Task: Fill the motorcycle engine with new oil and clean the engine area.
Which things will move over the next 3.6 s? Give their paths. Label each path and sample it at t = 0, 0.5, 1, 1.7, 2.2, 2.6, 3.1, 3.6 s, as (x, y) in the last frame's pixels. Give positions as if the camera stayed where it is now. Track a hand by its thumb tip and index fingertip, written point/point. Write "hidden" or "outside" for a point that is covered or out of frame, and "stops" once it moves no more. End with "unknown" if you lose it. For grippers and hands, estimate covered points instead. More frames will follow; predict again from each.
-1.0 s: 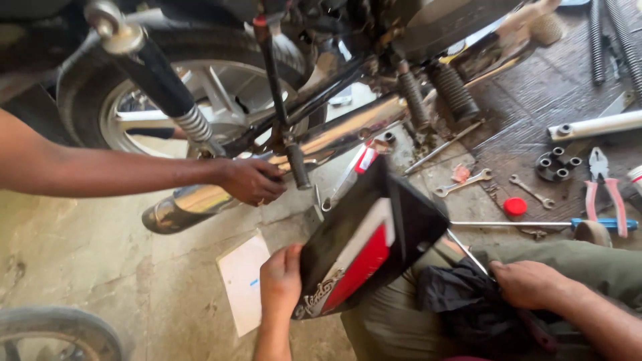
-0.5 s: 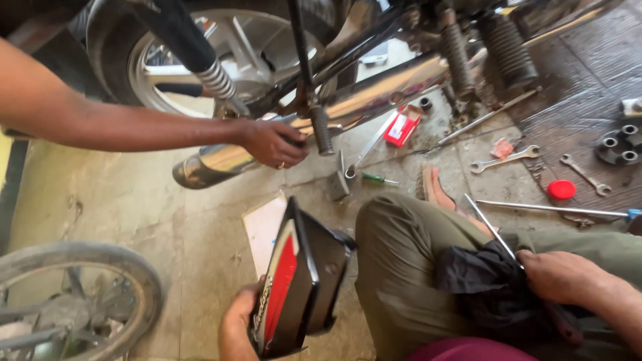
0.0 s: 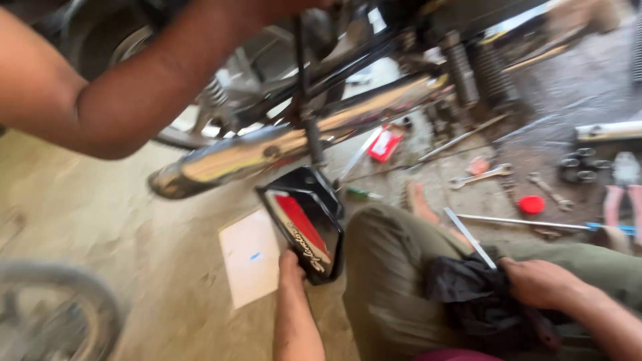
black and red motorcycle side panel: (304, 223) (336, 184) stops
black cloth rag: (476, 301) (477, 291) (465, 278) (293, 281) outside stops
long screwdriver with dark handle: (499, 271) (505, 267) (513, 280) hidden hidden (242, 240) (272, 255) (287, 253)
left hand: (292, 241)/(303, 236) (348, 229)/(359, 226) (341, 215)/(333, 219) (308, 311)/(279, 299) unknown
right hand: (516, 287)/(509, 270) (511, 279)/(513, 271) (492, 303)/(509, 285) outside unknown

